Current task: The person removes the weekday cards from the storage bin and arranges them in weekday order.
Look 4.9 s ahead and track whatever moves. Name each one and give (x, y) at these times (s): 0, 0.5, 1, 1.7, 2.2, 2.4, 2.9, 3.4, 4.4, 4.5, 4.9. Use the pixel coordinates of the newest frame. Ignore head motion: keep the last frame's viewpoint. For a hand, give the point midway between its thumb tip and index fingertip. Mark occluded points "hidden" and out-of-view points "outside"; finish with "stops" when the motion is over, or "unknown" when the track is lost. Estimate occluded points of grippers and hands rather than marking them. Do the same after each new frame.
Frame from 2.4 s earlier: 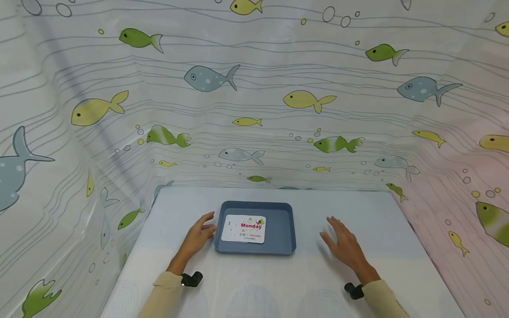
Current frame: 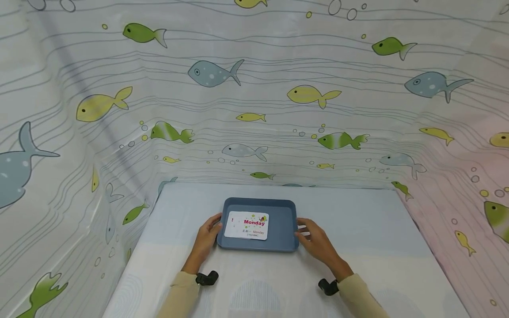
right hand: (291, 228) (282, 228) (275, 227) (265, 225) (262, 226) (261, 226) (258, 229) (257, 228) stops

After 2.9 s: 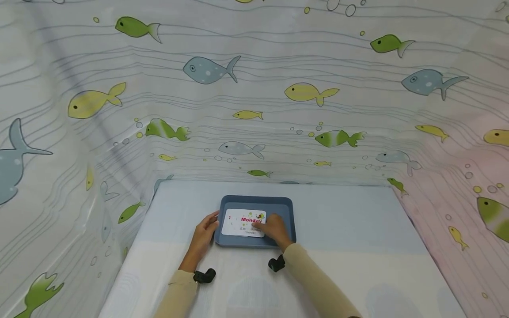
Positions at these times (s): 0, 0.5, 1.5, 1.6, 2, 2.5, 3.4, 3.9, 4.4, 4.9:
white Monday card: (251, 223) (252, 223) (251, 223) (251, 223) (250, 222) (248, 219) (269, 205) (277, 204) (289, 203) (302, 202)
right hand: (255, 227) (254, 226) (254, 224) (254, 224) (253, 222) (254, 216) (276, 205) (286, 202) (297, 200) (311, 199)

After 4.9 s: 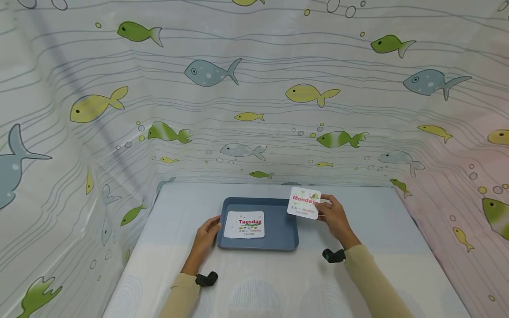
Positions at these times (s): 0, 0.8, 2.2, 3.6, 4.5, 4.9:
white Monday card: (304, 203) (320, 200) (323, 203) stops
right hand: (314, 200) (330, 197) (331, 197) (331, 205) stops

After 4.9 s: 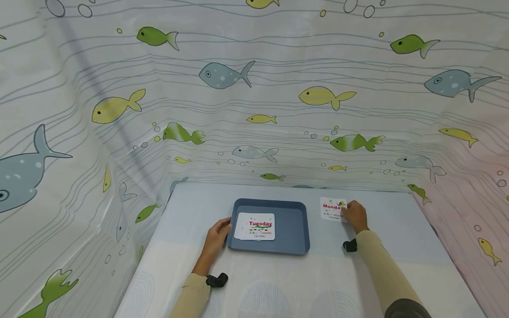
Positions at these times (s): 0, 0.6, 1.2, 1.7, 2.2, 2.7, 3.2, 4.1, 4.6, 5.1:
right hand: (343, 211) (342, 209) (342, 209) (341, 209) (341, 209) (341, 208) (345, 208) (330, 201) (298, 207) (283, 215)

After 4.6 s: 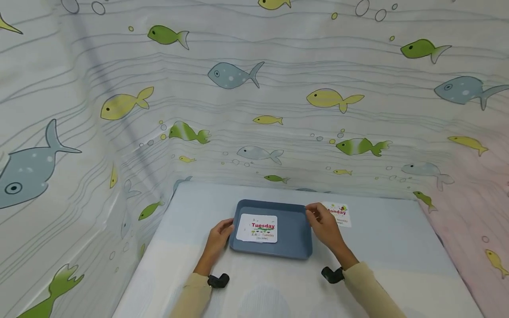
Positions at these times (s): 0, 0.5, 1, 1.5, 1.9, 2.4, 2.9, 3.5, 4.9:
right hand: (302, 210) (287, 218) (281, 221) (276, 227) (274, 228) (272, 228) (272, 229) (271, 229) (269, 233)

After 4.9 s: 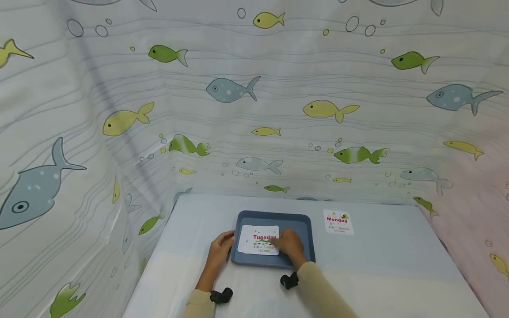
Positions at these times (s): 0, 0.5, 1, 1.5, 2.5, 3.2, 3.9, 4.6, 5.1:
white Tuesday card: (265, 240) (266, 240) (267, 240) (270, 239) (276, 241) (307, 230) (356, 230) (368, 229) (374, 229)
right hand: (271, 243) (272, 242) (272, 243) (274, 240) (281, 238) (313, 228) (364, 229) (378, 228) (384, 228)

